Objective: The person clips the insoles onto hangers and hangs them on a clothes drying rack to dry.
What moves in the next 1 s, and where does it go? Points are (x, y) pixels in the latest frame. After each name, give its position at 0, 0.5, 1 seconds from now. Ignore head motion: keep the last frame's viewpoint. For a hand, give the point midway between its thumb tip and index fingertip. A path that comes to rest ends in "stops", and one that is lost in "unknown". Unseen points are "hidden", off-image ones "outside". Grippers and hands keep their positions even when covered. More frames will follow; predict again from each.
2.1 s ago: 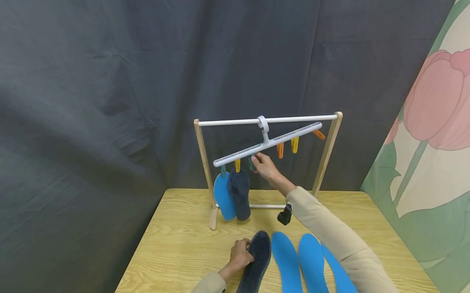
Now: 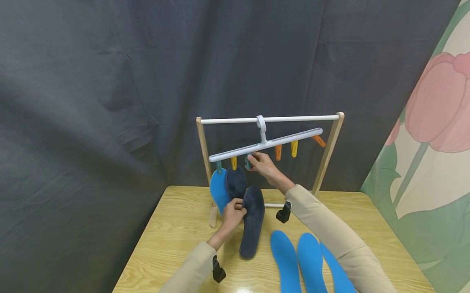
dark navy insole: (252, 222) (253, 214) (253, 208)
left hand: (251, 206) (249, 196) (248, 195)

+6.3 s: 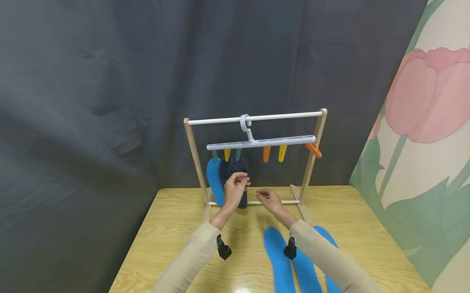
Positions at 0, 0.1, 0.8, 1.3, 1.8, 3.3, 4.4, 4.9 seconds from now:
blue insole: (280, 261) (280, 261) (282, 263) (282, 263) (281, 264) (279, 255) (271, 205) (272, 200)
left hand: (252, 176) (255, 174) (268, 150) (273, 147) stops
right hand: (262, 193) (264, 198) (276, 231) (276, 237) (278, 238) (277, 222) (275, 183) (277, 177)

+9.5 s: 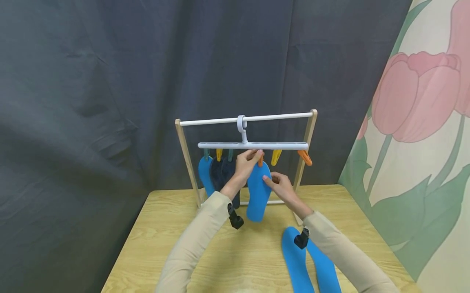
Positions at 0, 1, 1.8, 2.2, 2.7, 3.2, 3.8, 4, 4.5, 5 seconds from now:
left hand: (268, 151) (261, 155) (282, 154) stops
right hand: (269, 178) (270, 184) (279, 201) (286, 214) (293, 233) (294, 236) (294, 238) (294, 237) (295, 234) (301, 230)

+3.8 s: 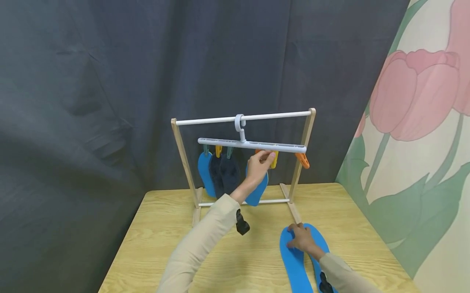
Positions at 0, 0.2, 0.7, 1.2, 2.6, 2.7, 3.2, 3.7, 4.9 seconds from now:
blue insole: (295, 262) (294, 262) (294, 262) (295, 258) (291, 231) (290, 230) (285, 214) (282, 212) (278, 206)
right hand: (293, 238) (293, 237) (293, 234) (300, 230) (296, 200) (294, 199) (292, 191) (289, 187) (286, 177)

